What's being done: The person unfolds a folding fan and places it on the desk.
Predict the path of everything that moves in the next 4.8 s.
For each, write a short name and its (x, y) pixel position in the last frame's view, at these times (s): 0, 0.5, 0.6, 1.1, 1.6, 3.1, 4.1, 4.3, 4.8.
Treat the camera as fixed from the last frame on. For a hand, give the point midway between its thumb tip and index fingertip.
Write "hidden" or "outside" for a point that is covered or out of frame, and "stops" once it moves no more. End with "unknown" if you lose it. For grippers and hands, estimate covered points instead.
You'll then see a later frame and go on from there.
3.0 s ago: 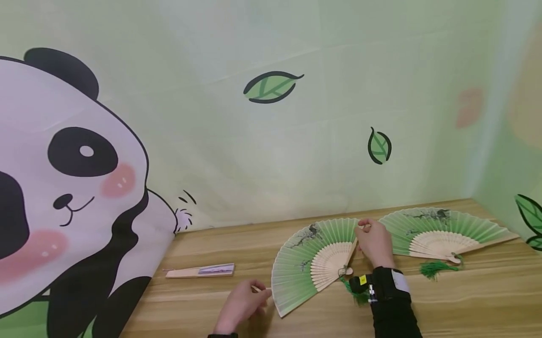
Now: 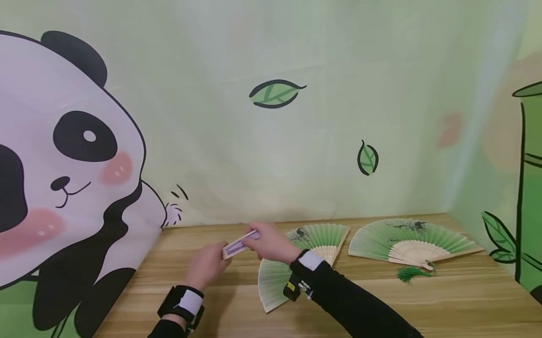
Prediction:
white floral folding fan: (232, 249) (290, 241) (308, 236) (359, 215) (334, 201) (318, 195) (313, 196) (311, 195) (307, 194)
left hand: (230, 250) (275, 252) (295, 250) (340, 234) (322, 221) (302, 212) (298, 214) (295, 212) (292, 208)
right hand: (244, 237) (300, 214) (315, 206) (344, 192) (311, 209) (306, 207) (305, 209) (305, 210) (303, 220)

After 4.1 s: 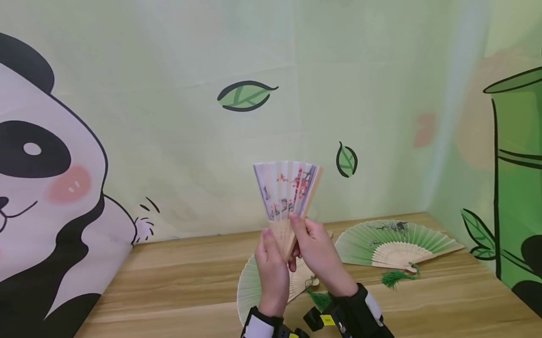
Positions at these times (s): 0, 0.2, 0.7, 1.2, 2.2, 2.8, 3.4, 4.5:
white floral folding fan: (287, 204) (285, 203) (282, 202) (284, 198) (281, 194) (278, 192) (278, 189) (282, 185)
right hand: (281, 218) (281, 218) (280, 230) (284, 225) (289, 221) (292, 219) (295, 214) (303, 211)

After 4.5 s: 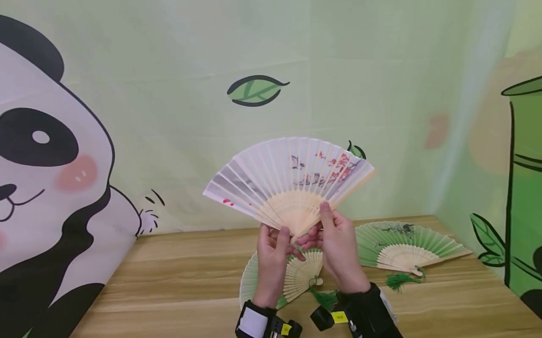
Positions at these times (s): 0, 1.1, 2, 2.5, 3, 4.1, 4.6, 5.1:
left hand: (282, 216) (296, 220) (288, 217) (288, 217) (287, 217) (284, 214) (279, 216) (252, 217)
right hand: (311, 210) (311, 213) (306, 216) (305, 216) (300, 219) (305, 216) (303, 216) (299, 216)

